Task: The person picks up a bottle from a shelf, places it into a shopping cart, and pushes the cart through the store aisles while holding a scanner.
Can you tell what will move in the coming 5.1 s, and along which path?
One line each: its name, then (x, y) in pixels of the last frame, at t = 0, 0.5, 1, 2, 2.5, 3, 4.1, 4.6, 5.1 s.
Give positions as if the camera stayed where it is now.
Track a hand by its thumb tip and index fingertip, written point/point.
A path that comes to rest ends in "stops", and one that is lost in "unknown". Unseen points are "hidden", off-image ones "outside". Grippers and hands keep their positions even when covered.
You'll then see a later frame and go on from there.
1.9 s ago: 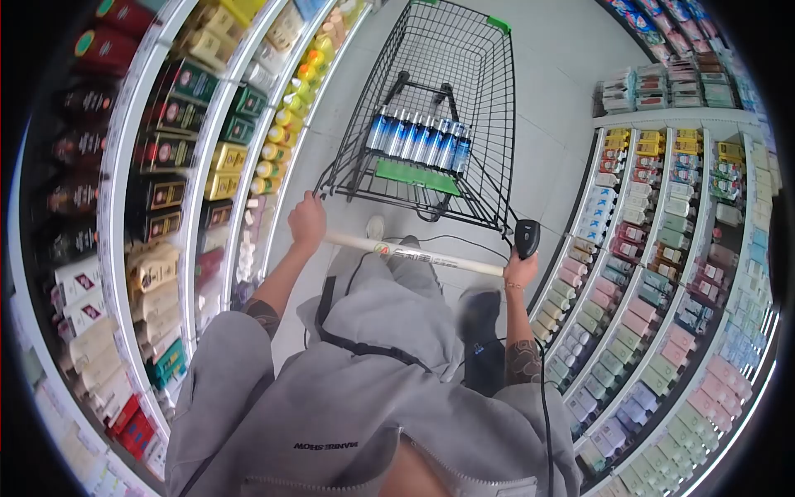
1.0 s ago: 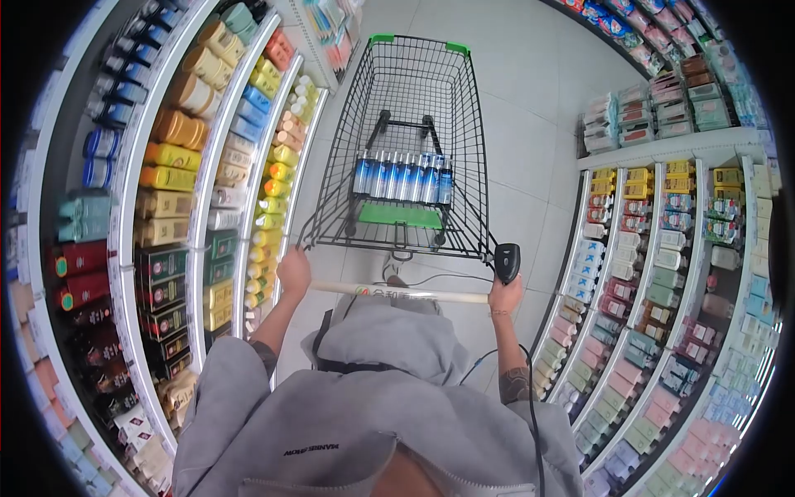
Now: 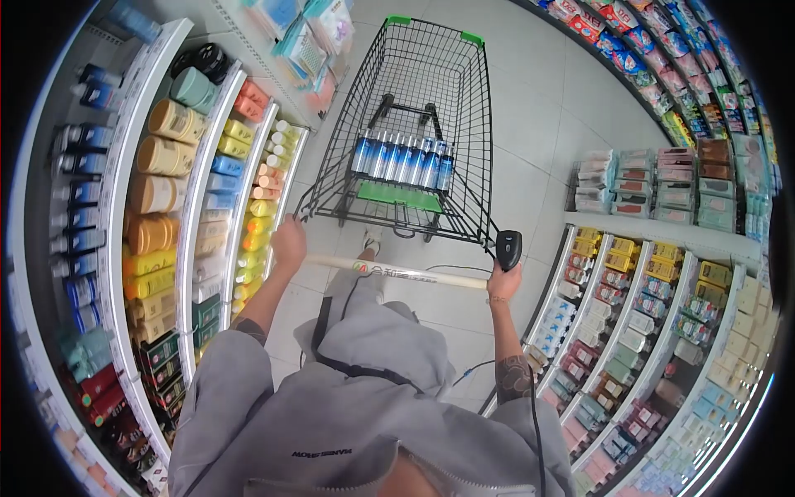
wire shopping cart with green trim: (409, 149) (430, 85) (457, 38) outside outside outside outside (538, 15) outside
black handheld barcode scanner: (508, 248) (531, 186) (552, 125) (569, 65) (515, 32) (505, 2) outside (496, 22) outside
left hand: (298, 219)/(293, 224) (324, 142)/(318, 149) (365, 80)/(359, 87) outside outside outside (359, 30)/(354, 35) outside outside
right hand: (499, 258)/(507, 259) (522, 196)/(531, 194) (547, 135)/(556, 133) (562, 67)/(568, 74) (511, 33)/(517, 37) (508, 5)/(510, 3) outside (490, 20)/(498, 25) outside

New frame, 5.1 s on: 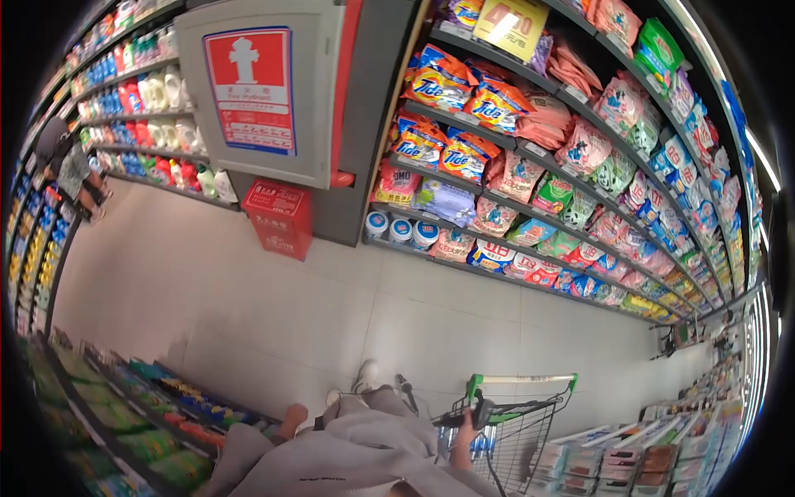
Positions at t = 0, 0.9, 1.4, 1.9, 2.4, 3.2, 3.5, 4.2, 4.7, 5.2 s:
wire shopping cart with green trim: (509, 435) (535, 442) (525, 449) (538, 440) (521, 457) (497, 485) (499, 496) outside outside outside
black handheld barcode scanner: (482, 413) (506, 384) (506, 383) (513, 385) (470, 400) (465, 421) (456, 447) (451, 488) outside outside
left hand: (307, 411)/(304, 412) (402, 276)/(395, 278) (481, 336)/(479, 336) (516, 308)/(512, 308) (550, 358)/(546, 355) (566, 429)/(565, 423) (563, 439)/(562, 432) (557, 482)/(558, 476) outside outside
right hand: (468, 409)/(469, 409) (504, 375)/(502, 390) (503, 377)/(502, 390) (510, 378)/(513, 395) (480, 397)/(468, 396) (475, 414)/(464, 417) (465, 439)/(454, 443) (461, 484)/(451, 483) outside outside

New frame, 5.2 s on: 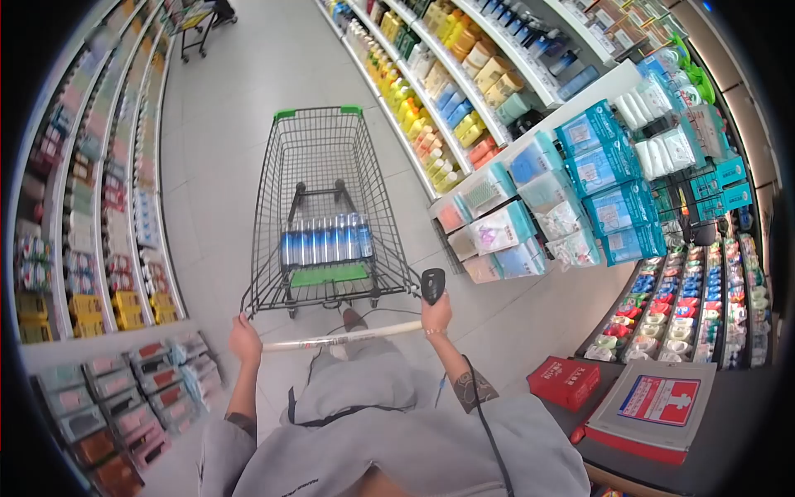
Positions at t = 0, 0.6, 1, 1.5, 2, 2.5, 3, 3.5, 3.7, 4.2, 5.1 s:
wire shopping cart with green trim: (323, 221) (342, 149) (341, 120) (332, 97) (317, 65) (305, 48) (300, 36) (301, 21) (301, 17) (301, 4) outside
black handheld barcode scanner: (432, 285) (429, 218) (421, 183) (411, 151) (402, 106) (389, 77) (377, 58) (366, 40) (363, 34) (353, 18) outside
left hand: (242, 315)/(241, 322) (246, 241)/(244, 250) (244, 199)/(240, 205) (243, 158)/(240, 166) (249, 121)/(245, 128) (247, 90)/(243, 97) (244, 73)/(240, 79) (245, 54)/(241, 60) (245, 48)/(242, 53) (248, 28)/(244, 34) (247, 7)/(242, 12)
right hand: (424, 297)/(440, 290) (423, 228)/(436, 224) (416, 193)/(428, 191) (405, 159)/(418, 155) (397, 112)/(408, 109) (383, 83)/(392, 84) (371, 64)/(380, 62) (361, 44)/(367, 43) (358, 37)/(365, 36) (350, 20)/(356, 19) outside

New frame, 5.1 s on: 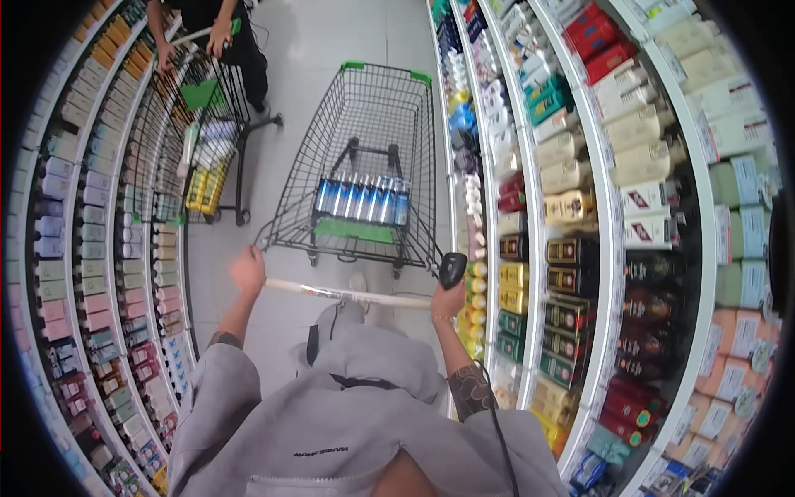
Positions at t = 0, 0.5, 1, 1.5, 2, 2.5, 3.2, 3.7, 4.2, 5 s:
wire shopping cart with green trim: (369, 181) (369, 114) (370, 57) (366, 24) outside outside outside outside outside outside
black handheld barcode scanner: (452, 268) (457, 195) (452, 122) (439, 71) (426, 31) (421, 3) outside outside outside outside
left hand: (256, 248)/(250, 249) (264, 176)/(258, 179) (273, 115)/(267, 121) (278, 66)/(272, 73) (282, 33)/(276, 39) (292, 14)/(287, 18) outside outside outside outside
right hand: (443, 279)/(456, 277) (448, 206)/(463, 201) (445, 131)/(457, 129) (432, 77)/(442, 77) (419, 35)/(430, 33) (414, 6)/(423, 7) outside outside outside outside

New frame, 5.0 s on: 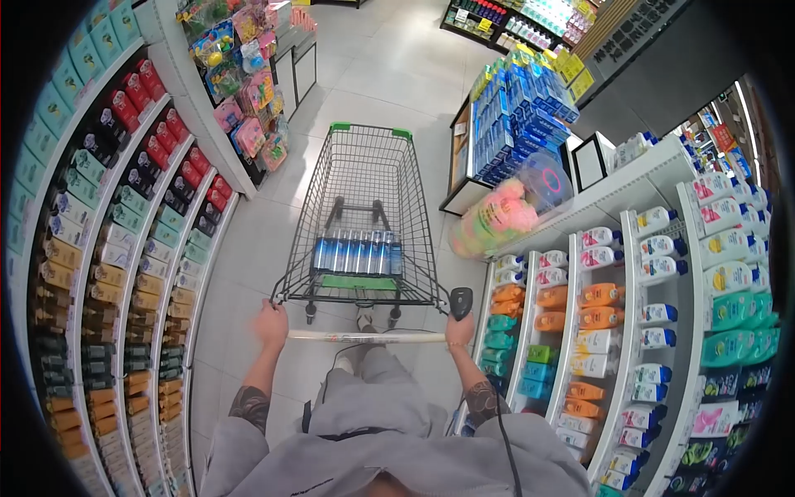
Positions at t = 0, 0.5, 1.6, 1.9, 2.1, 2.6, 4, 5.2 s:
wire shopping cart with green trim: (359, 234) (383, 161) (386, 76) (372, 57) (373, 57) (376, 56) (394, 57) (399, 50)
black handheld barcode scanner: (461, 302) (468, 226) (404, 131) (376, 108) (383, 99) (397, 80) (392, 82) (387, 82)
left hand: (275, 304)/(270, 305) (302, 231)/(295, 232) (317, 96)/(313, 95) (320, 79)/(311, 69) (315, 81)/(303, 75) (307, 63)/(303, 59) (357, 36)/(358, 31) (359, 50)/(371, 48)
right hand: (451, 312)/(461, 312) (464, 234)/(472, 232) (404, 140)/(412, 137) (381, 113)/(384, 110) (383, 105)/(388, 102) (398, 84)/(402, 82) (390, 80)/(394, 86) (383, 81)/(385, 86)

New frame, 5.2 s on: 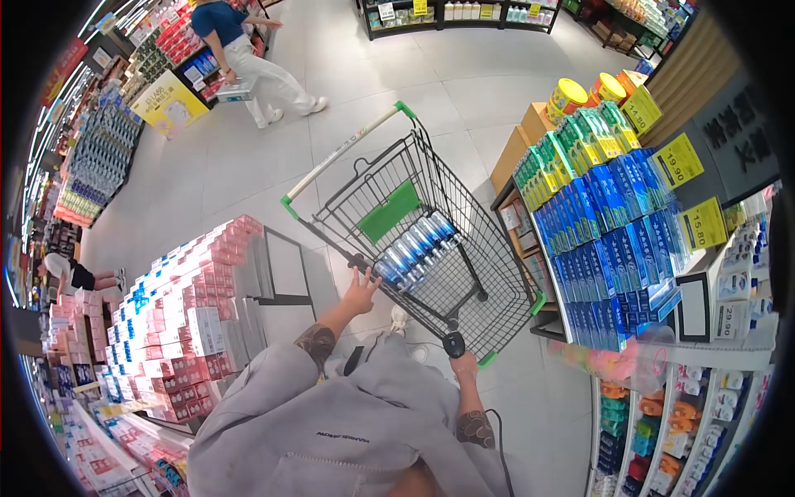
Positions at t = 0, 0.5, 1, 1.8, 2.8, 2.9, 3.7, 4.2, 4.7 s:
wire shopping cart with green trim: (420, 246) (430, 275) (454, 302) (463, 309) (518, 380) (521, 389) (545, 451) (567, 469) (577, 469)
black handheld barcode scanner: (453, 344) (446, 383) (460, 402) (439, 381) (449, 406) (454, 414) (466, 465) (483, 491) outside
left hand: (370, 304)/(379, 279) (399, 324)/(395, 308) (428, 339)/(419, 322) (378, 247)/(383, 221) (435, 327)/(442, 302) (442, 336)/(449, 313) (484, 430)/(479, 418) (534, 445)/(533, 444) (596, 409)/(599, 403)
right hand: (452, 355)/(457, 356) (447, 392)/(451, 387) (458, 410)/(461, 406) (422, 383)/(428, 389) (438, 401)/(436, 404) (443, 407)/(441, 409) (464, 456)/(461, 456) (481, 484)/(478, 491) outside

